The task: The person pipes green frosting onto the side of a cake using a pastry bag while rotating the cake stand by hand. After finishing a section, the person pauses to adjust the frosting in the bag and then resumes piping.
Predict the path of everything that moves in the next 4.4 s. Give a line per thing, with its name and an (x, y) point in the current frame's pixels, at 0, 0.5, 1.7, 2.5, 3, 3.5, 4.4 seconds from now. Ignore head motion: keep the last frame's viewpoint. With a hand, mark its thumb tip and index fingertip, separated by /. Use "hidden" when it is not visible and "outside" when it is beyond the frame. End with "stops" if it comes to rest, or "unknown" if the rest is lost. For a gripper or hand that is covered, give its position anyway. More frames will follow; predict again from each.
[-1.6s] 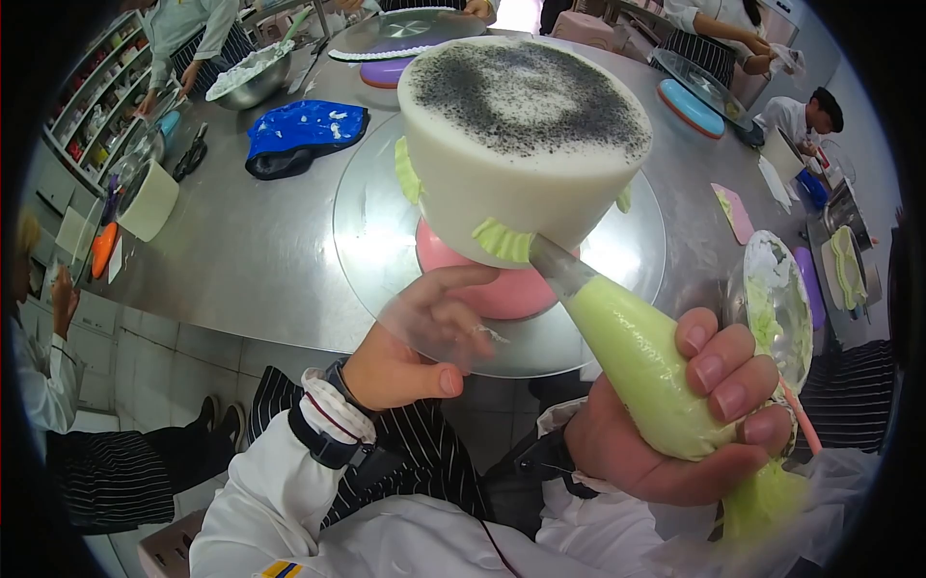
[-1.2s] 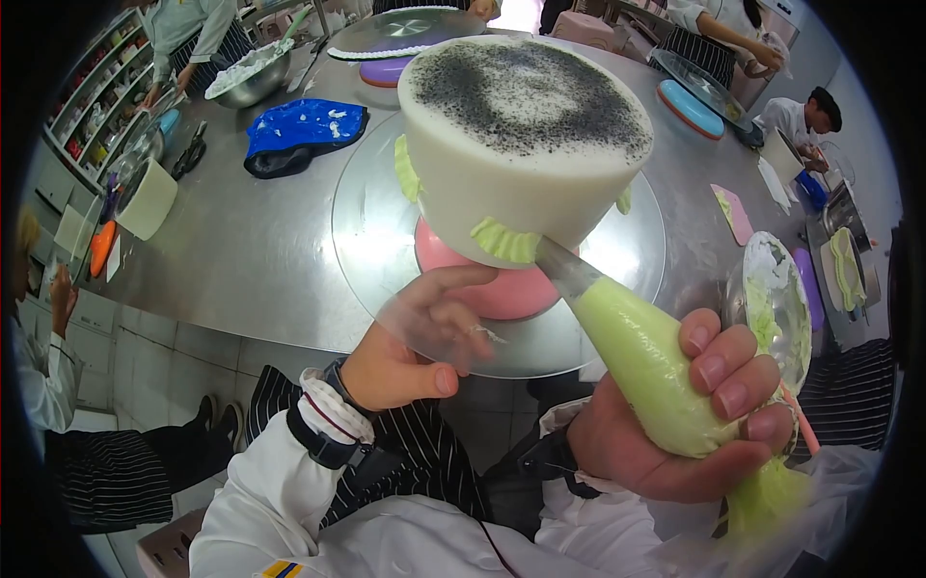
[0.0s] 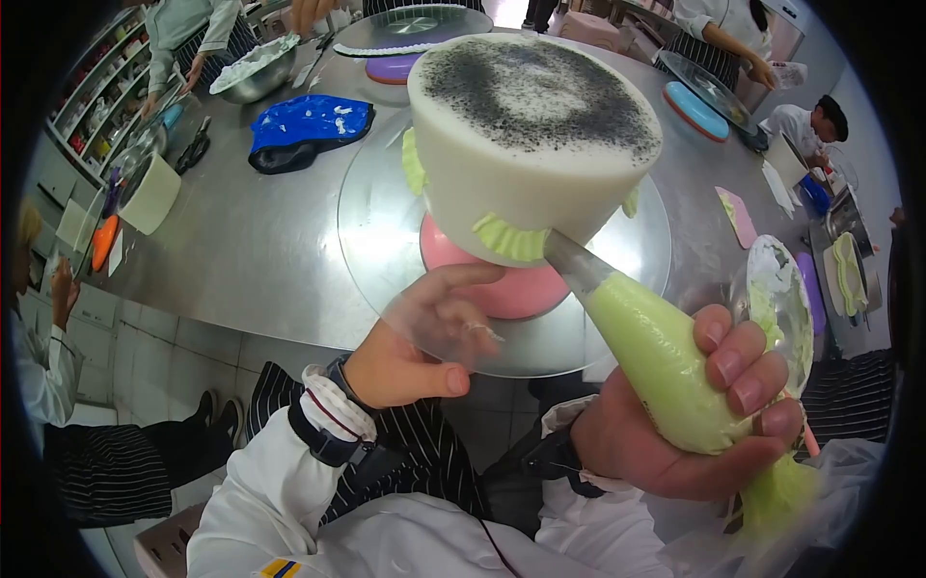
pastry bag of green frosting: (664, 361) (666, 362) (669, 356) (684, 352) (682, 351) (682, 349) (698, 359)
right hand: (773, 460)/(769, 430) (775, 457)/(772, 425) (782, 446)/(774, 422) (792, 443)/(789, 412) (792, 443)/(791, 415) (792, 439)/(785, 412) (802, 445)/(796, 411)

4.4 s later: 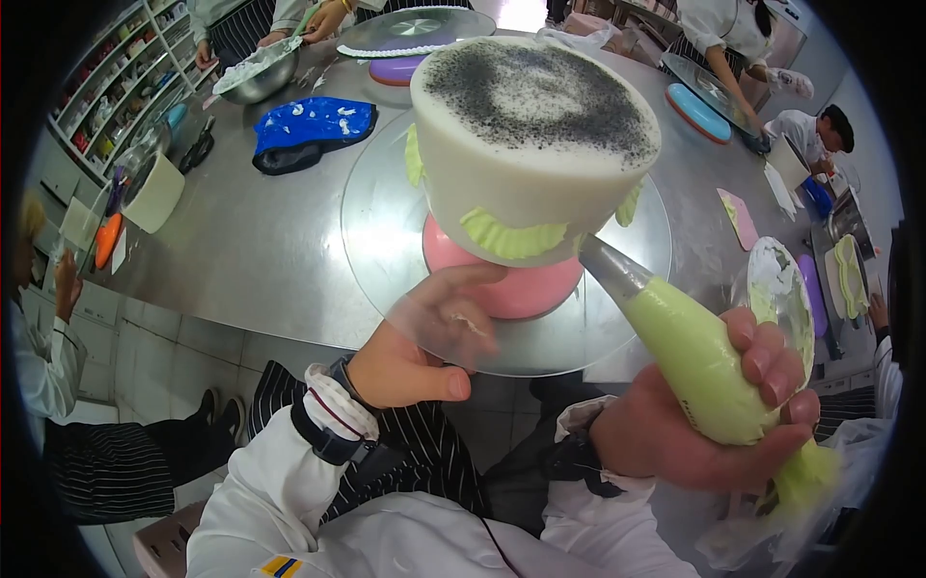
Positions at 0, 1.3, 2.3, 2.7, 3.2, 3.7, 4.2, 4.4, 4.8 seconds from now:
pastry bag of green frosting: (696, 360) (674, 347) (671, 346) (670, 346) (664, 350) stops
left hand: (469, 392)/(491, 273) (471, 384)/(490, 272) (459, 372)/(485, 270) (475, 389)/(486, 270) (467, 380)/(483, 268) (462, 376)/(480, 268) (473, 385)/(483, 265) stops
right hand: (800, 445)/(794, 412) (793, 426)/(782, 395) unknown

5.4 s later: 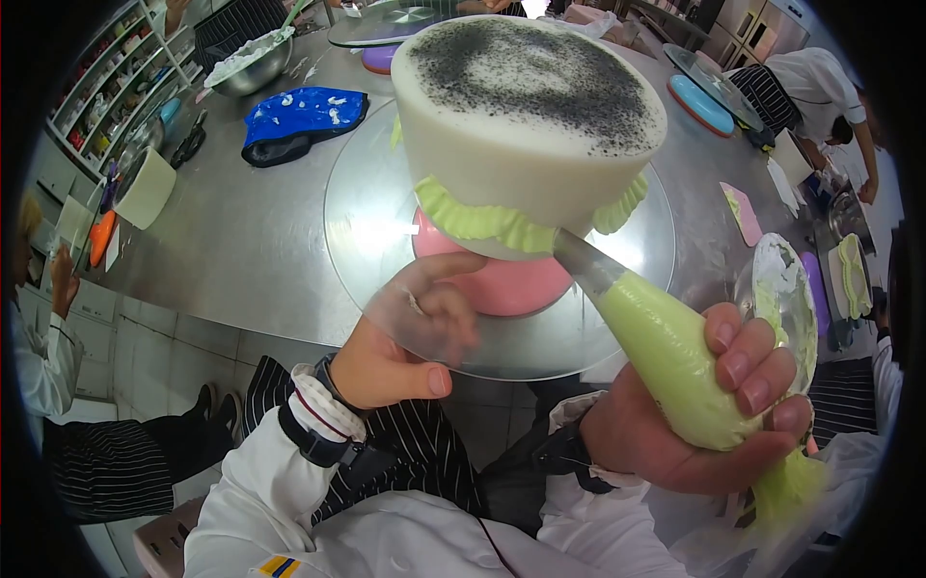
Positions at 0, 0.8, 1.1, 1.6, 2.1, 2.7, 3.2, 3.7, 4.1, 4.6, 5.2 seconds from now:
pastry bag of green frosting: (674, 357) (668, 357) (668, 356) (673, 357) (671, 357) (667, 358) (673, 358) (671, 359) (680, 357) (729, 370) (779, 388)
glass turntable with pink base: (496, 257) (496, 259) (496, 259) (498, 259) (496, 260) (497, 260) (499, 261) (499, 261) (499, 260) (504, 266) (524, 245)
left hand: (456, 392)/(473, 261) (455, 393)/(474, 261) (455, 390)/(475, 260) (449, 387)/(473, 257) (460, 393)/(475, 258) (454, 386)/(473, 259) (458, 396)/(473, 259) (462, 394)/(477, 260) (456, 390)/(473, 259) (460, 389)/(470, 256) (474, 395)/(478, 262)
right hand: (788, 445)/(762, 436) (787, 448)/(776, 430) (787, 448)/(779, 427) (788, 446)/(782, 426) unknown

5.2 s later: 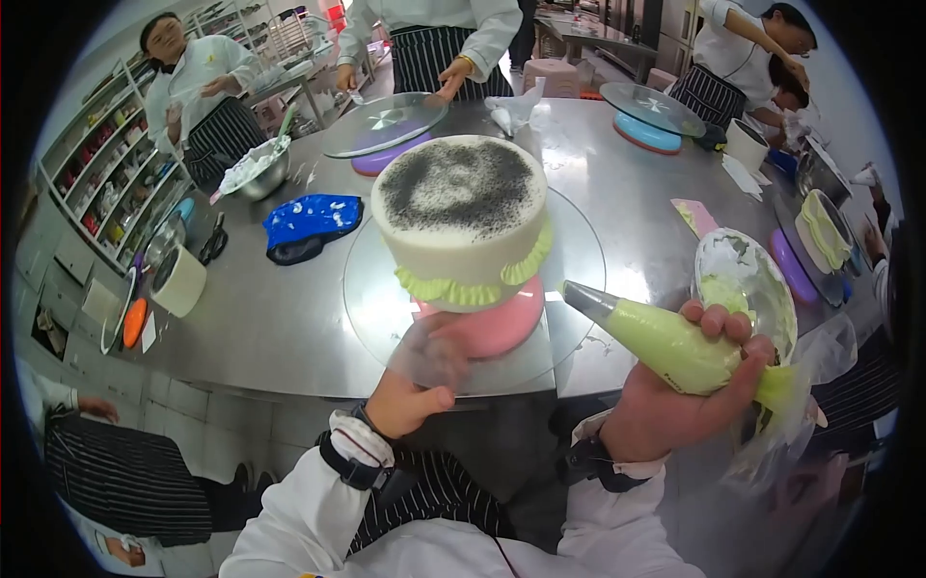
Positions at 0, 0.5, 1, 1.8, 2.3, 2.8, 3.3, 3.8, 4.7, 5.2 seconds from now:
pastry bag of green frosting: (674, 347) (607, 325) (656, 324) (713, 390) (646, 416) (730, 369) (692, 346) (838, 277) (824, 281) (821, 278)
white cake with dark speckled top: (462, 223) (467, 218) (465, 218) (479, 215) (467, 217) (464, 216) stops
glass turntable with pink base: (475, 298) (461, 286) (481, 288) (514, 279) (501, 277) (494, 286) (484, 285) (469, 294) (464, 297) (462, 297)
left hand: (452, 396)/(452, 315) (386, 380)/(431, 305) (409, 390)/(429, 307) (418, 377)/(452, 298) (418, 379)/(436, 305) (430, 388)/(448, 300) (437, 393)/(461, 311) (431, 395)/(460, 333) (430, 396)/(455, 317) (433, 398)/(458, 321)
right hand: (765, 360)/(748, 348) (708, 379)/(693, 359) (733, 398)/(727, 371) (710, 421)/(727, 406) (635, 417)/(670, 394) (791, 392)/(776, 378) (775, 363)/(756, 359) (852, 256)/(852, 234) (839, 254)/(838, 248) (838, 242)/(837, 238)

